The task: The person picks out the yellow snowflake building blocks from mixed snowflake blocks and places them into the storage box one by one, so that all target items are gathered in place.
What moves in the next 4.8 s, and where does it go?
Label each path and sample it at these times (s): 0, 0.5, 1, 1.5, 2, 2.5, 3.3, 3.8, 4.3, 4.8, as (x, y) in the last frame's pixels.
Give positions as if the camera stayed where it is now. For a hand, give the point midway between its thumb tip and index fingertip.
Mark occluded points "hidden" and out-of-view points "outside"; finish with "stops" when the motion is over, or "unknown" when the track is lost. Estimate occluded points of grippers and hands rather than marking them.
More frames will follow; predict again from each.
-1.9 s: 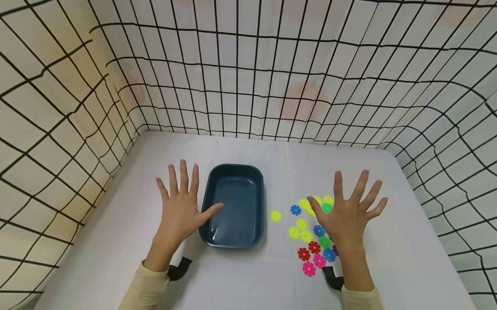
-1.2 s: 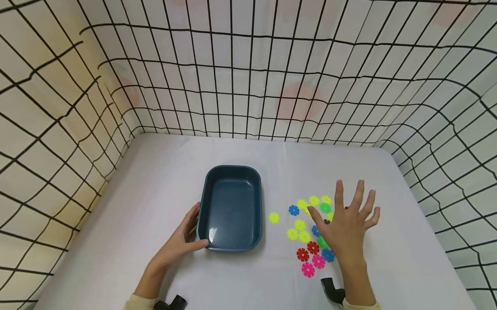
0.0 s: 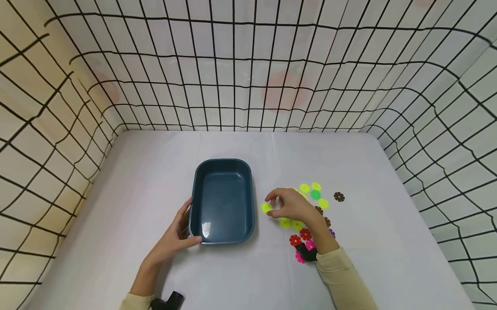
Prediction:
yellow snowflake block: (266, 208) (267, 209) (267, 208) (268, 210) (269, 206) (262, 196) (238, 174) (218, 166) (205, 168) (206, 171)
right hand: (271, 209) (269, 209) (269, 211) (270, 211) (271, 208) (264, 198) (241, 177) (221, 167) (208, 168) (209, 170)

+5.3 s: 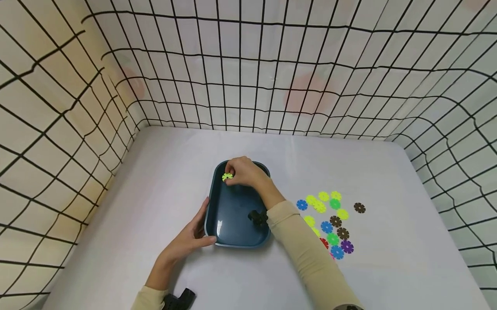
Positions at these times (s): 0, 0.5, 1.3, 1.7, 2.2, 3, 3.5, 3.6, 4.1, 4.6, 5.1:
right hand: (230, 178) (232, 182) (225, 182) (223, 177) (241, 175) (294, 200) (304, 216) (304, 217) (304, 228) (306, 232) (306, 232)

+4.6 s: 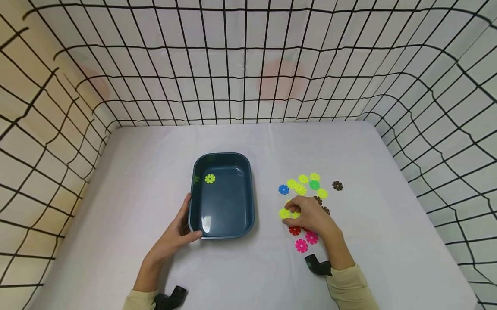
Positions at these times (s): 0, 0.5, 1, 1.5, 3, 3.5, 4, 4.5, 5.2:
yellow snowflake block: (285, 214) (284, 214) (284, 213) (283, 213) (255, 183) (224, 174) (204, 170) (198, 171) (198, 176)
right hand: (288, 217) (288, 216) (288, 215) (287, 215) (261, 184) (230, 176) (210, 171) (205, 172) (204, 177)

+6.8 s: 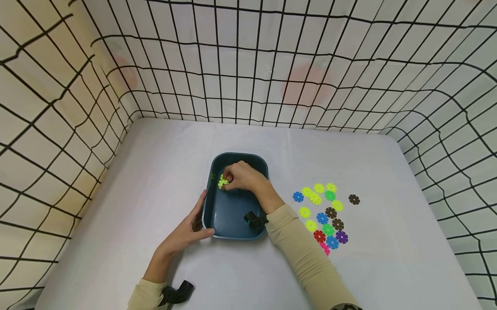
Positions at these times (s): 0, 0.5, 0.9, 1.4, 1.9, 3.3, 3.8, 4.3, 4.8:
right hand: (227, 184) (227, 183) (224, 181) (232, 170) (266, 176) (313, 226) stops

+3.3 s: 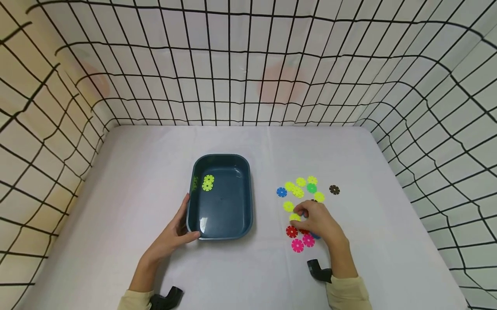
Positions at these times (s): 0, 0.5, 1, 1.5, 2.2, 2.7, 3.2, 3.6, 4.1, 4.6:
yellow snowflake block: (295, 219) (295, 219) (294, 219) (293, 218) (284, 210) (263, 191) (241, 182) (219, 174) (207, 177) (203, 182)
right hand: (296, 219) (298, 220) (298, 221) (297, 220) (287, 213) (267, 193) (245, 183) (223, 176) (210, 178) (207, 182)

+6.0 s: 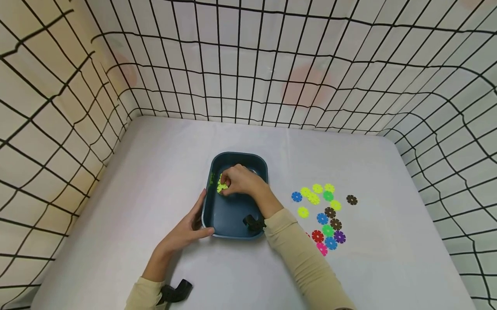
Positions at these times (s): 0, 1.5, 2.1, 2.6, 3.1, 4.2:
right hand: (225, 190) (226, 181) (272, 181) (292, 190) (298, 195) (307, 214)

